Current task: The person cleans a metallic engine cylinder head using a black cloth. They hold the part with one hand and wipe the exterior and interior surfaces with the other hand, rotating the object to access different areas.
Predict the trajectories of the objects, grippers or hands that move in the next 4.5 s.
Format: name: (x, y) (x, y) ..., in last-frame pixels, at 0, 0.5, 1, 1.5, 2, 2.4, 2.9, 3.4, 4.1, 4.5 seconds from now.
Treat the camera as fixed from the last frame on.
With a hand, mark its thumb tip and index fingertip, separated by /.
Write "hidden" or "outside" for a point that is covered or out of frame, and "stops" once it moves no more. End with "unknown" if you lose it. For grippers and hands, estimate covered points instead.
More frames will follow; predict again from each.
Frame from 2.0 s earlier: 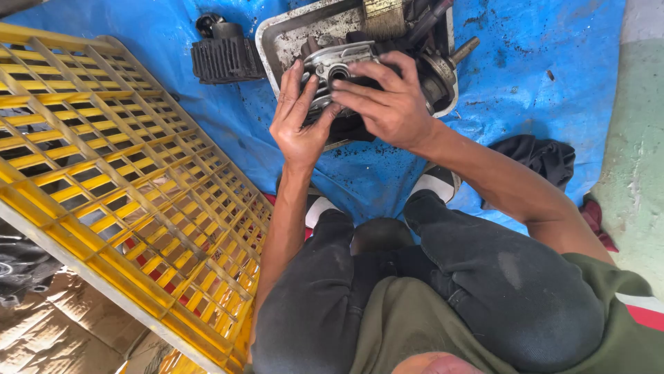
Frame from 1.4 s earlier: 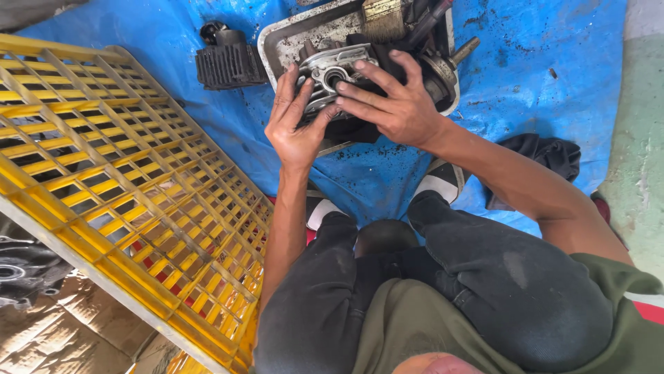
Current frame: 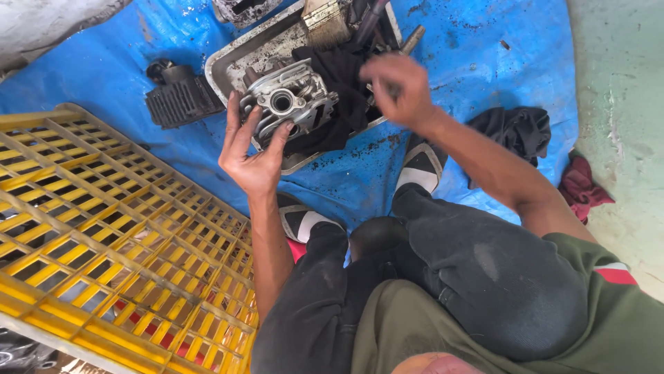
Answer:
small flat metal scraper: hidden hidden hidden (368, 82) (336, 95) (305, 115) hidden hidden (301, 109) (306, 94)
left hand: (289, 124)/(258, 107) (292, 123)/(261, 106) (290, 123)/(259, 106) (295, 126)/(264, 107) (294, 126)/(265, 109) (290, 127)/(259, 109) (289, 127)/(261, 108) (290, 124)/(261, 108) (288, 121)/(258, 107) (290, 109)/(261, 94)
right hand: (373, 83)/(364, 76) (386, 32)/(383, 22) (385, 35)/(380, 26) (369, 65)/(361, 54) (342, 99)/(336, 91) (310, 120)/(296, 108) (310, 117)/(293, 107) (313, 115)/(292, 107) (308, 110)/(292, 102) (315, 93)/(299, 88)

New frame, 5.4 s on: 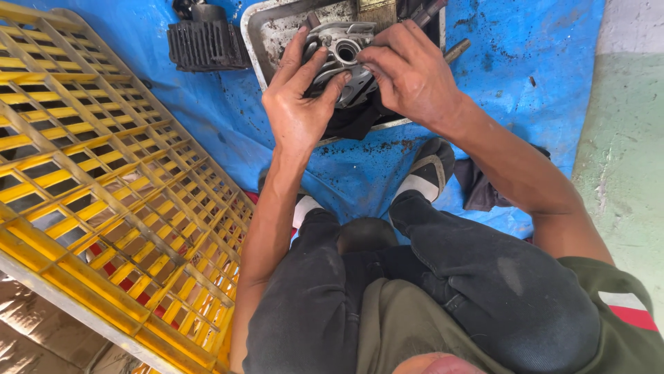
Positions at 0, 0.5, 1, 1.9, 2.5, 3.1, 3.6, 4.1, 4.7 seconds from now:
right hand: (375, 67)/(368, 54) (371, 70)/(364, 56) (364, 76)/(357, 60) (369, 76)/(360, 62) stops

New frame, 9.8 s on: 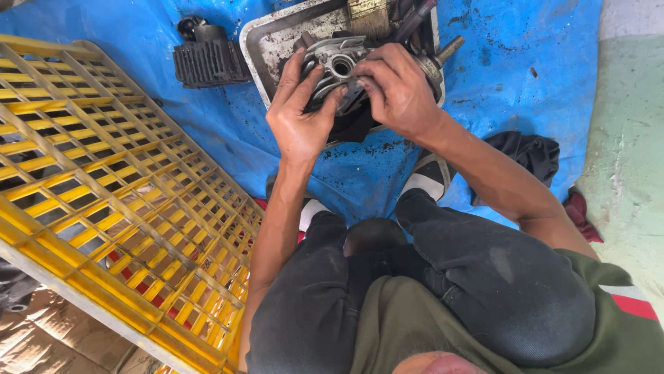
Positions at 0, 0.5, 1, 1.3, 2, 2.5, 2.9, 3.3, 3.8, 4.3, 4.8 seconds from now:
small flat metal scraper: (361, 77) (361, 76) (362, 75) (372, 72) (392, 66) (374, 71) stops
left hand: (340, 90)/(320, 66) (343, 90)/(322, 67) (340, 91)/(319, 68) (339, 91)/(319, 67) (341, 88)/(320, 65) (345, 86)/(326, 62) (346, 87)/(326, 63) (346, 87)/(326, 63) (348, 87)/(327, 63) (347, 87)/(330, 64) (349, 90)/(337, 64)
right hand: (362, 84)/(356, 72) (359, 83)/(354, 72) (362, 82)/(359, 70) (361, 82)/(358, 71) (382, 72)/(380, 55) (371, 77)/(372, 64) (375, 75)/(375, 65) (374, 76)/(374, 68) (375, 76)/(373, 66) (372, 78)/(370, 70) (371, 80)/(370, 72)

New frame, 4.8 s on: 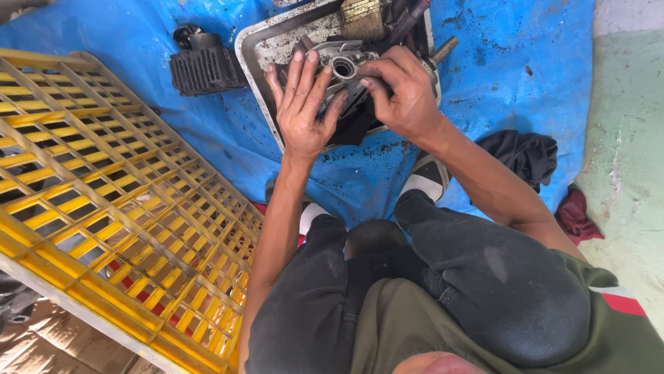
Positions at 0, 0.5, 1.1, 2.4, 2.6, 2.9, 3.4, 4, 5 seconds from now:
small flat metal scraper: (366, 77) (366, 76) hidden hidden hidden hidden (368, 78) hidden (393, 53)
right hand: (363, 81)/(361, 73) (364, 80)/(362, 71) (354, 80)/(353, 70) (356, 80)/(352, 72) (355, 81)/(351, 72) (353, 84)/(350, 75) (371, 80)/(368, 67) (374, 76)/(370, 65) (383, 64)/(383, 50)

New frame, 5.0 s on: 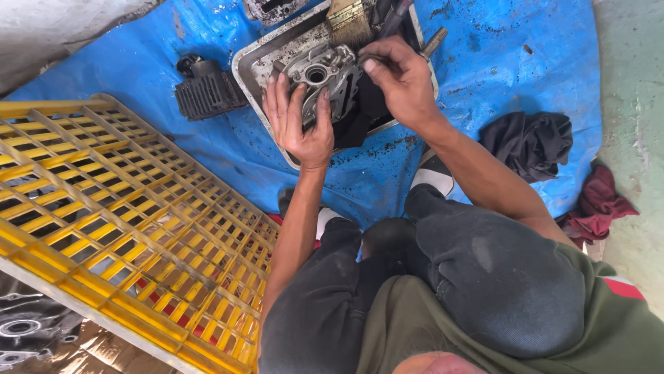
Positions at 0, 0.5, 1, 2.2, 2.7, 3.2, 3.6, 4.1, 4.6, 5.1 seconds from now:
metal engine cylinder head: (322, 82) (319, 82) (315, 70) (316, 72) (319, 74) (318, 74) (320, 76) (320, 75) (324, 74) (324, 80)
small flat metal scraper: (371, 58) (352, 59) (341, 71) (341, 57) (344, 64) (342, 58) (343, 63) (343, 56) (356, 26) (349, 51)
left hand: (324, 92)/(304, 85) (325, 96)/(302, 84) (316, 84)/(305, 74) (313, 84)/(308, 72) (315, 86)/(310, 75) (313, 89)/(309, 77) stops
right hand: (363, 70)/(362, 57) (353, 64)/(342, 54) (337, 77)/(338, 66) (335, 64)/(340, 69) (336, 64)/(342, 67) (336, 63)/(341, 66) (337, 63)/(339, 60) (338, 63)/(339, 61) (349, 40)/(349, 38) (342, 52)/(343, 53)

